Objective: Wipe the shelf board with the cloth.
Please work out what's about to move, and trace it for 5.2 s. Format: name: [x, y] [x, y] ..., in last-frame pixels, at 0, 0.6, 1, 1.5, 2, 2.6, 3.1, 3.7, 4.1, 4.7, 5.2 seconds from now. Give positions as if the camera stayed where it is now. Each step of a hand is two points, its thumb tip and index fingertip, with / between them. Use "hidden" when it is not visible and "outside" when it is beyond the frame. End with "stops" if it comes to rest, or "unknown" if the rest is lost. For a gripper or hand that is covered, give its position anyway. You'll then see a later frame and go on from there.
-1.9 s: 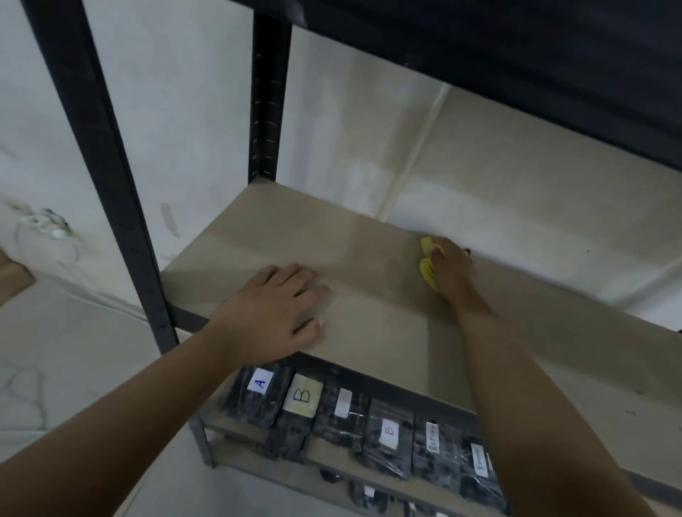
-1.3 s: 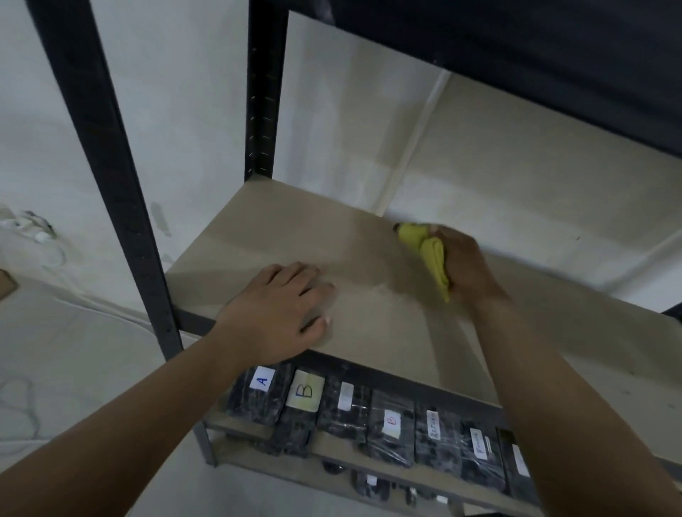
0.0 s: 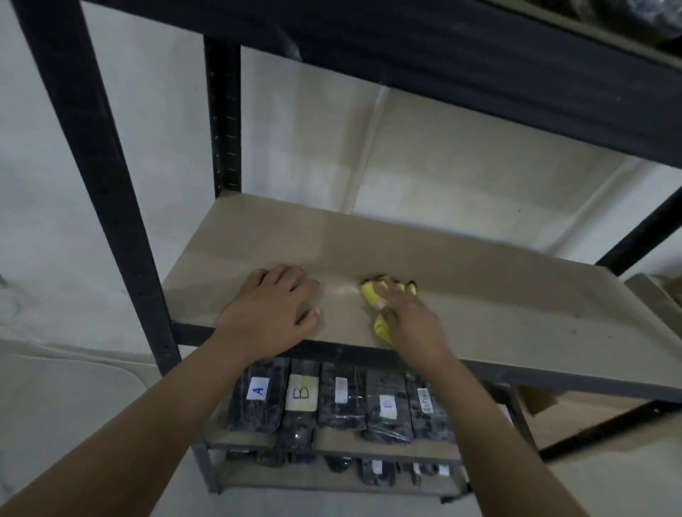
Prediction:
yellow cleaning cloth: [382, 305] [403, 312] [426, 281] [352, 255] [359, 269] [414, 283] [356, 331] [331, 346] [380, 304] [356, 248] [321, 265]
left hand: [315, 309]/[315, 283] [313, 309]/[311, 285] [293, 317]/[290, 307] [288, 319]/[284, 310] [295, 313]/[288, 302] [307, 330]/[294, 294] [273, 339]/[277, 314] [271, 346]/[277, 315] [272, 343]/[279, 314] stops
right hand: [381, 302]/[374, 282] [400, 310]/[400, 293] [433, 262]/[426, 261] [344, 246]/[335, 238] [353, 243]/[340, 247] [414, 255]/[401, 258] [350, 312]/[338, 310] [332, 317]/[329, 329] [374, 285]/[380, 278] [345, 240]/[352, 236] [322, 260]/[302, 254]

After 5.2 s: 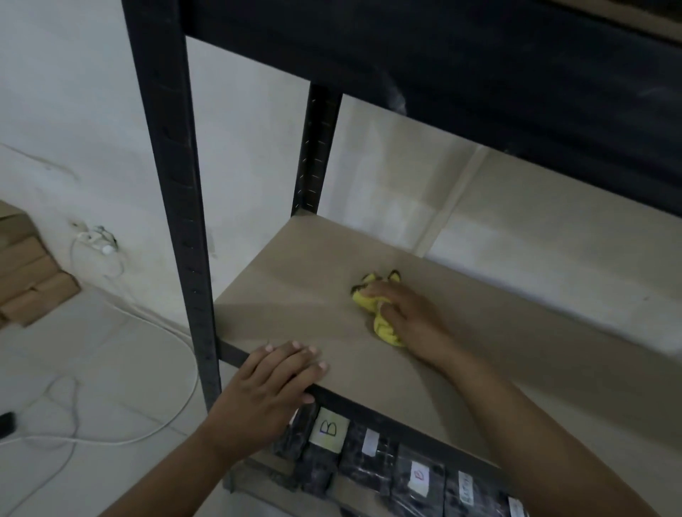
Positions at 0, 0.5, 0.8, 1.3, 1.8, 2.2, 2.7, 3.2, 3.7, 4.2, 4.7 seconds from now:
yellow cleaning cloth: [379, 309] [387, 258] [380, 258] [389, 253] [365, 314] [395, 283] [336, 365] [341, 321] [336, 321] [392, 327] [386, 263]
left hand: [312, 388]/[319, 356] [309, 387]/[317, 356] [310, 381]/[319, 350] [311, 383]/[319, 354] [311, 384]/[319, 356] [303, 389]/[320, 359] [271, 367]/[279, 335] [272, 365]/[280, 333] [270, 368]/[279, 333] [271, 370]/[279, 335] [280, 365]/[279, 333]
right hand: [381, 304]/[362, 293] [380, 260]/[376, 242] [376, 253]/[369, 242] [388, 232]/[392, 226] [368, 312]/[343, 306] [375, 283]/[387, 262] [335, 354]/[318, 342] [339, 316]/[331, 295] [335, 314]/[327, 299] [400, 302]/[382, 302] [364, 259]/[378, 252]

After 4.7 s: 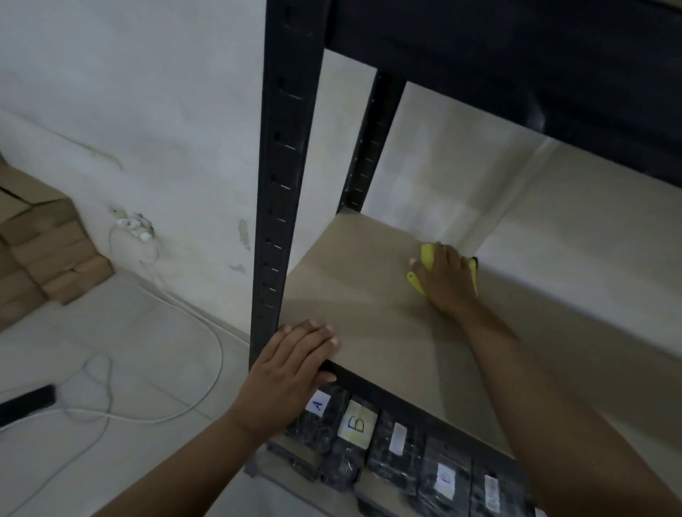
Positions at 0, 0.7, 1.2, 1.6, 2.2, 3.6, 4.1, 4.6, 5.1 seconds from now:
yellow cleaning cloth: [433, 268] [391, 264] [346, 281] [346, 229] [342, 254] [316, 307] [391, 352] [386, 359] [413, 256]
left hand: [335, 364]/[334, 331] [338, 361]/[333, 328] [337, 364]/[331, 331] [336, 361]/[330, 331] [343, 365]/[330, 332] [334, 371]/[325, 330] [334, 373]/[339, 339] [335, 376]/[343, 342] [338, 370]/[335, 340]
right hand: [413, 262]/[423, 255] [396, 248]/[376, 249] [341, 266]/[326, 268] [338, 219]/[341, 212] [335, 236]/[328, 246] [303, 295]/[281, 292] [375, 336]/[361, 355] [375, 344]/[354, 353] [410, 247]/[405, 236]

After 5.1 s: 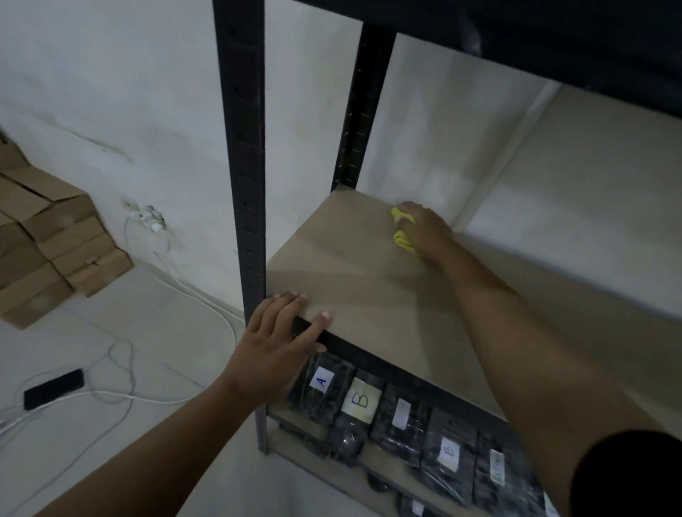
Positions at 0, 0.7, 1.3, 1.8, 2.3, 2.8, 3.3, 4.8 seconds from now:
yellow cleaning cloth: [404, 228] [501, 293] [374, 367] [386, 345] [367, 302] [355, 297] [344, 299] [326, 244]
left hand: [323, 335]/[320, 307] [357, 276]/[366, 256] [358, 280]/[369, 252] [358, 279]/[368, 253] [340, 236]/[350, 221] [420, 310]/[416, 276] [381, 327]/[368, 303] [361, 262]/[369, 236]
right hand: [400, 218]/[397, 209] [513, 265]/[499, 270] [369, 334]/[347, 342] [383, 326]/[383, 305] [401, 249]/[403, 237] [432, 315]/[440, 286] [419, 318]/[435, 287] [418, 316]/[437, 285]

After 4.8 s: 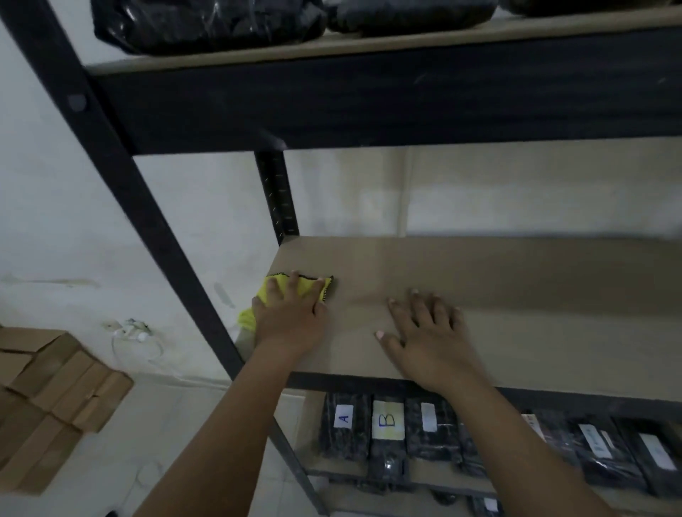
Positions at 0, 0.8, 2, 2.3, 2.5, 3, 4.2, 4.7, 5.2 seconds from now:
yellow cleaning cloth: [286, 296] [306, 242] [286, 346] [320, 290] [340, 252] [337, 249] [361, 242] [358, 251] [342, 352]
left hand: [321, 299]/[321, 274] [344, 241]/[346, 226] [316, 376]/[321, 352] [350, 306]/[365, 291] [372, 263]/[383, 249] [370, 259]/[372, 243] [401, 249]/[406, 234] [386, 254]/[387, 238] [389, 373]/[396, 340]
right hand: [382, 327]/[391, 293] [378, 324]/[388, 288] [378, 327]/[389, 294] [380, 323]/[390, 290] [381, 321]/[391, 287] [377, 326]/[387, 293] [418, 308]/[427, 278] [415, 309]/[421, 285] [433, 310]/[431, 298]

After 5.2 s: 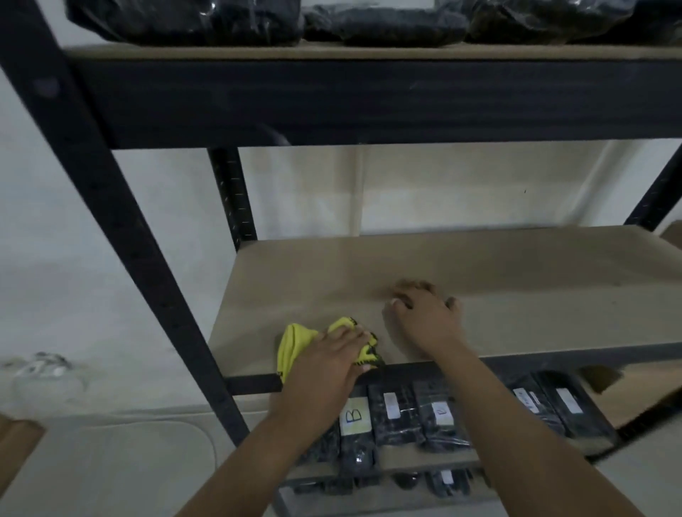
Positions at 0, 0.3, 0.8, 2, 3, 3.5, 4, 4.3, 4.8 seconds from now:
yellow cleaning cloth: [320, 346] [356, 327] [339, 344] [411, 253] [554, 301] [591, 263] [587, 275] outside [633, 315]
left hand: [367, 360]/[370, 329] [410, 356]/[390, 275] [306, 304]/[308, 287] [348, 293]/[345, 273] [425, 277]/[412, 265] [516, 285]/[489, 274] [538, 280]/[525, 266] [536, 285]/[526, 269] [435, 339]/[431, 318]
right hand: [398, 298]/[394, 289] [437, 281]/[423, 274] [345, 349]/[323, 319] [417, 261]/[412, 241] [558, 321]/[552, 302] [598, 274]/[593, 253] [604, 288]/[588, 263] outside [617, 323]/[623, 305]

